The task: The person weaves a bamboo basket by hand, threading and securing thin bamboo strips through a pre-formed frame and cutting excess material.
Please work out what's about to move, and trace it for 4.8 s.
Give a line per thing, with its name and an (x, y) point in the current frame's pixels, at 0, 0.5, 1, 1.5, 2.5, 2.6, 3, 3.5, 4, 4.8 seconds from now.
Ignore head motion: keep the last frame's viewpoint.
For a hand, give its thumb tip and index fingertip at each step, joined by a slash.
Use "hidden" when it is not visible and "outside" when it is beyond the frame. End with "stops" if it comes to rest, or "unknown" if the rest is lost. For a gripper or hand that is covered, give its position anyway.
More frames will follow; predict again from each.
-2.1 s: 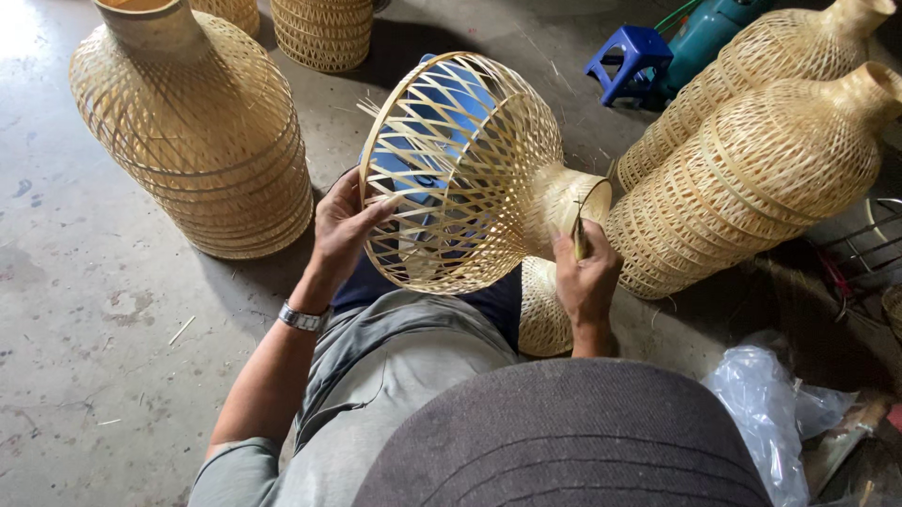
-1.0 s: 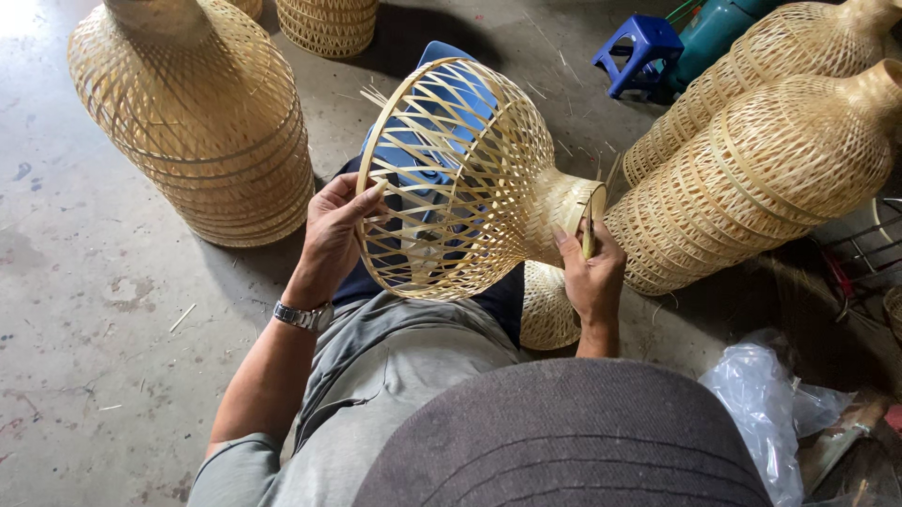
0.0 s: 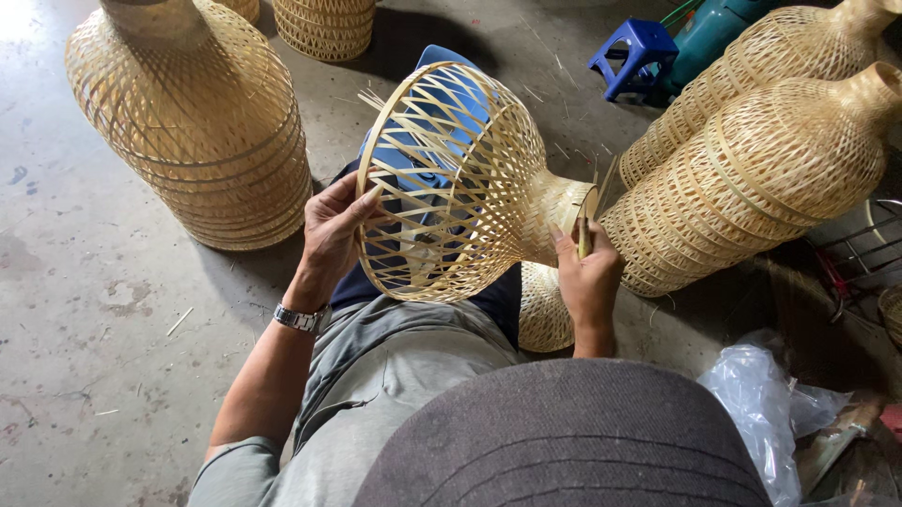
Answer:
small knife: (584, 231) (478, 224) (467, 224) (467, 235) (482, 228) (483, 227) (485, 231) (473, 231) (482, 223) (483, 223)
left hand: (369, 194)/(379, 171) (381, 200)/(391, 172) (380, 200)/(388, 172) (379, 202)/(388, 176) (377, 202)/(385, 173) (378, 202)/(387, 174) (382, 201)/(391, 174) stops
right hand: (556, 230)/(563, 247) (464, 242)/(474, 210) (456, 243)/(461, 214) (453, 253)/(465, 230) (456, 246)/(477, 216) (459, 246)/(478, 214) (459, 251)/(477, 221) (454, 253)/(467, 222) (457, 243)/(474, 209) (458, 244)/(477, 212)

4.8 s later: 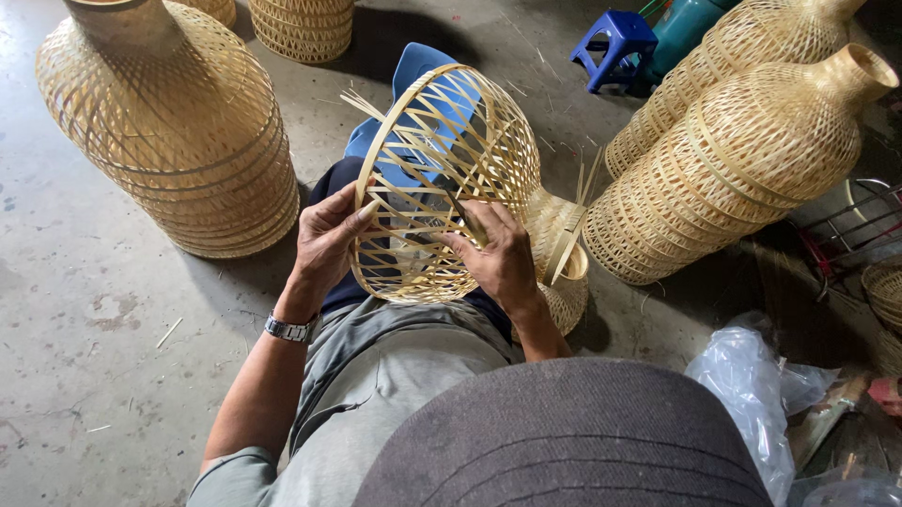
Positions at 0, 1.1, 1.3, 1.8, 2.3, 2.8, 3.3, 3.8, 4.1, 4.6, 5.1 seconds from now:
open-weave bamboo basket: (457, 186) (475, 156) (463, 170) (468, 169) (452, 184) (460, 185) stops
small knife: (468, 220) (603, 223) (588, 224) (596, 223) (560, 231) (478, 220) (474, 222) (467, 225) (468, 226) (476, 222) (457, 227)
left hand: (366, 209)/(374, 179) (352, 167)/(372, 160) (368, 168)/(373, 167) (370, 175)/(376, 161) (362, 181)/(368, 162) (374, 183)/(380, 163) (376, 188)/(381, 168) (378, 167)/(384, 167) (388, 166)/(390, 163) (390, 168)/(392, 155) (388, 168)/(393, 152)
right hand: (444, 241)/(461, 209) (565, 217)/(567, 222) (555, 226)/(558, 214) (558, 225)/(565, 221) (531, 230)/(559, 215) (454, 239)/(470, 204) (446, 244)/(463, 208) (445, 248)/(458, 210) (444, 250)/(457, 211) (448, 245)/(468, 210) (438, 251)/(445, 195)

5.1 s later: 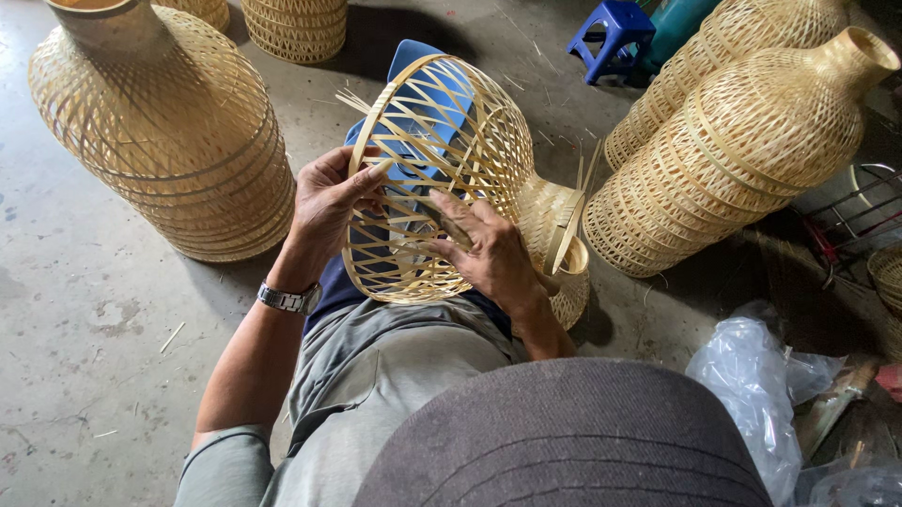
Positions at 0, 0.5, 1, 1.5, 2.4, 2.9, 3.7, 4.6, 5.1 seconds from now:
open-weave bamboo basket: (450, 182) (447, 185) (445, 184) (432, 174) (446, 156) (438, 163) (442, 137) (436, 155) (440, 160)
small knife: (448, 225) (444, 230) (443, 228) (579, 206) (561, 226) (550, 230) (567, 220) (549, 223) (547, 228)
left hand: (376, 168)/(381, 152) (364, 203)/(370, 164) (359, 200)/(361, 176) (343, 194)/(346, 170) (345, 178)/(342, 158) (339, 174)/(334, 161) (338, 181)/(333, 150) (334, 197)/(342, 181) (340, 178)/(347, 175)
right hand: (431, 250)/(435, 194) (432, 254)/(435, 202) (433, 252)/(434, 203) (555, 202)/(600, 188) (532, 222)/(553, 242) (524, 227)/(547, 247) (537, 219)/(548, 236) (524, 225)/(537, 246) (527, 225)/(537, 247)

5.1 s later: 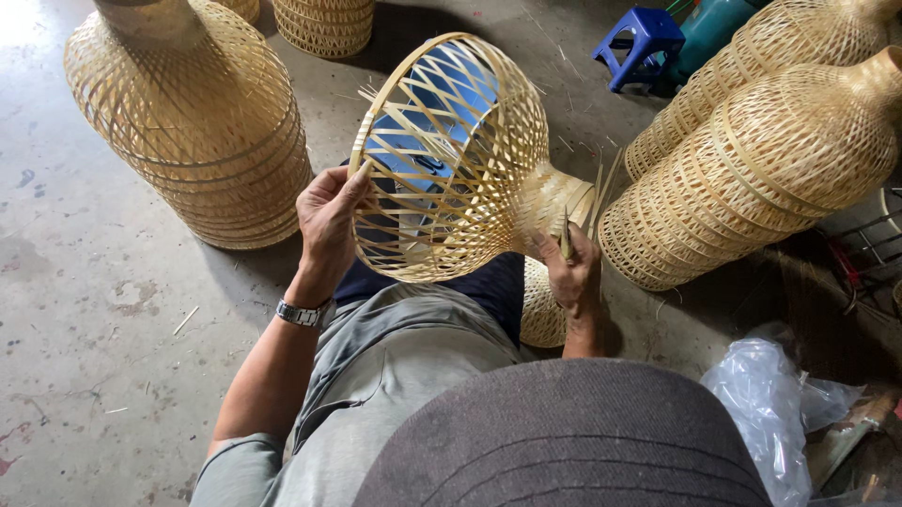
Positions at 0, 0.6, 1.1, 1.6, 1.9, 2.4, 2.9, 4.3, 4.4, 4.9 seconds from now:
open-weave bamboo basket: (461, 162) (466, 159) (466, 146) (454, 172) (446, 170) (451, 171) (456, 173) (450, 162) (447, 164) (442, 161)
small knife: (565, 237) (561, 241) (570, 235) (565, 231) (559, 229) (481, 221) (478, 222) (580, 219) (575, 220) (562, 232)
left hand: (359, 175)/(367, 172) (344, 170)/(362, 161) (359, 177)/(367, 158) (358, 177)/(363, 161) (356, 184)/(362, 168) (375, 193)/(379, 169) (379, 199)/(387, 174) (356, 188)/(365, 169) (357, 182)/(363, 172) (355, 188)/(360, 175)
right hand: (544, 232)/(554, 255) (539, 231)/(556, 253) (545, 228)/(559, 250) (539, 233)/(547, 250) (535, 232)/(546, 243) (452, 230)/(467, 201) (448, 227)/(467, 203) (545, 219)/(548, 235) (540, 220)/(541, 227) (531, 219)/(552, 214)

